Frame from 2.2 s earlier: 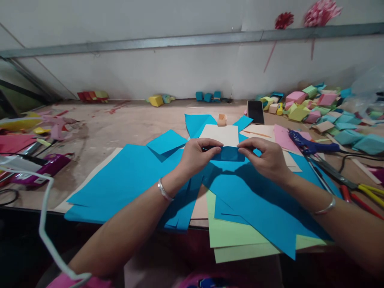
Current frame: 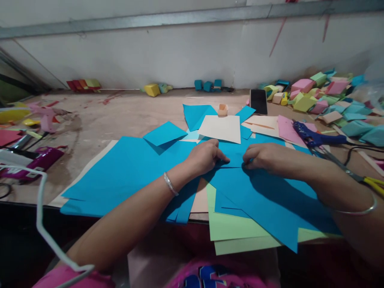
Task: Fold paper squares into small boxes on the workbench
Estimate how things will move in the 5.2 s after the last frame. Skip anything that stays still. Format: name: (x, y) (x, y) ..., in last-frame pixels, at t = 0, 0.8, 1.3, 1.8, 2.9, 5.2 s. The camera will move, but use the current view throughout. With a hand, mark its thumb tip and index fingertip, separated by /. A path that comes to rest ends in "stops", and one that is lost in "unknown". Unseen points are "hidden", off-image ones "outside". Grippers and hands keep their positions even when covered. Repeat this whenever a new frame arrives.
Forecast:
small creased blue paper square: (232, 162) (227, 163) (228, 164) (231, 162) (230, 144) (225, 164)
left hand: (218, 156)/(230, 159) (220, 156)/(228, 159) (219, 156)/(227, 159) (220, 156)/(229, 156) (229, 143)/(221, 148) (223, 156)/(222, 150)
right hand: (254, 162)/(250, 169) (242, 165)/(225, 171) (242, 166)/(219, 169) (258, 143)/(247, 145) (247, 136)/(249, 139) unknown

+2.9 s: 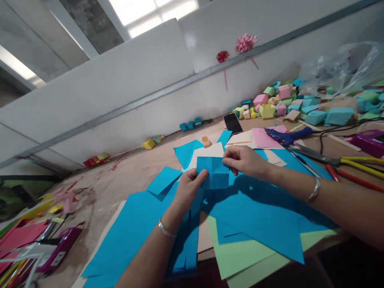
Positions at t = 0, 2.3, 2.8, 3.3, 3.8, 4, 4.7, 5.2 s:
small creased blue paper square: (214, 173) (221, 190) (221, 190) (221, 189) (219, 189) stops
left hand: (211, 173)/(210, 178) (217, 183)/(215, 177) (217, 184)/(215, 178) (218, 184)/(214, 175) (218, 184)/(209, 172) (218, 184)/(213, 182) (220, 208)/(219, 183) (221, 210)/(220, 183)

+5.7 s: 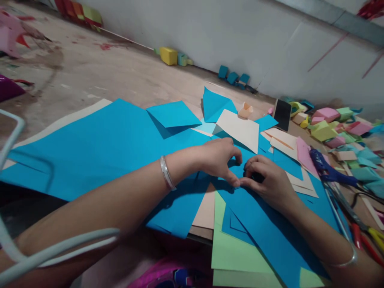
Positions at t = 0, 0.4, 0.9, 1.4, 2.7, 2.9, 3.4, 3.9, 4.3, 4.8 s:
left hand: (238, 190)/(240, 165) (238, 189)/(239, 163) (237, 191)/(239, 163) (239, 191)/(239, 163) (238, 191)/(240, 163) (237, 190)/(240, 163) (245, 188)/(240, 163) (229, 194)/(244, 162) (234, 178)/(244, 164) (238, 180)/(245, 148)
right hand: (237, 180)/(249, 181) (238, 178)/(249, 180) (244, 182)/(251, 180) (247, 178)/(251, 180) (252, 180)/(251, 181) (242, 182)/(249, 179) (253, 177)/(253, 180) (266, 164)/(262, 165) (265, 172)/(249, 166) (267, 167)/(255, 162)

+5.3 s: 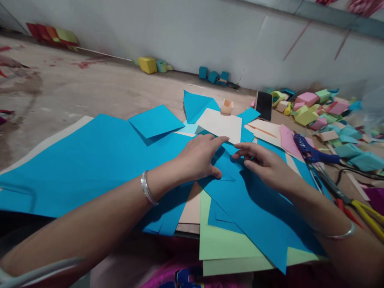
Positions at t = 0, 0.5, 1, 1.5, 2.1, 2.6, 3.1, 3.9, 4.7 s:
small creased blue paper square: (226, 162) (226, 162) (229, 157) (235, 137) (233, 144) (234, 145) (232, 145) stops
left hand: (221, 176)/(228, 138) (220, 177)/(230, 136) (224, 170)/(224, 125) (230, 146)/(217, 139) (237, 162)/(233, 151) (236, 151)/(228, 155) (245, 165)/(235, 155) (240, 163)/(234, 152) (239, 153)/(231, 147)
right hand: (244, 161)/(235, 148) (246, 165)/(235, 162) (250, 163)/(241, 166) (250, 156)/(241, 153) (237, 157)/(241, 159) (235, 158)/(241, 160) (233, 158)/(241, 160) (239, 154)/(244, 142) (239, 154)/(243, 143)

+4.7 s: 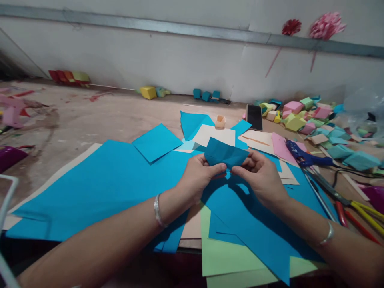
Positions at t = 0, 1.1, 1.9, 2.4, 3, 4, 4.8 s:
left hand: (232, 165)/(226, 159) (235, 170)/(227, 163) (236, 180)/(231, 167) (238, 180)/(233, 171) (226, 168)/(223, 158) (229, 167)/(220, 160) (230, 173)/(225, 162)
right hand: (232, 166)/(236, 155) (231, 171)/(232, 160) (233, 171)/(235, 163) (233, 172)/(234, 162) (241, 170)/(233, 155) (231, 169)/(232, 171) (234, 166)/(240, 171)

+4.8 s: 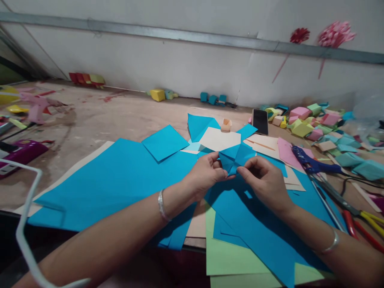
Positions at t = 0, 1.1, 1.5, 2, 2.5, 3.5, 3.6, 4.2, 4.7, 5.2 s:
left hand: (236, 175)/(232, 163) (237, 173)/(225, 171) (238, 176)/(231, 170) (238, 178)/(229, 172) (236, 171)/(230, 172) (231, 163)/(226, 169) (230, 163)/(226, 168) (243, 170)/(231, 172) (239, 177)/(231, 177) (244, 178)/(235, 178)

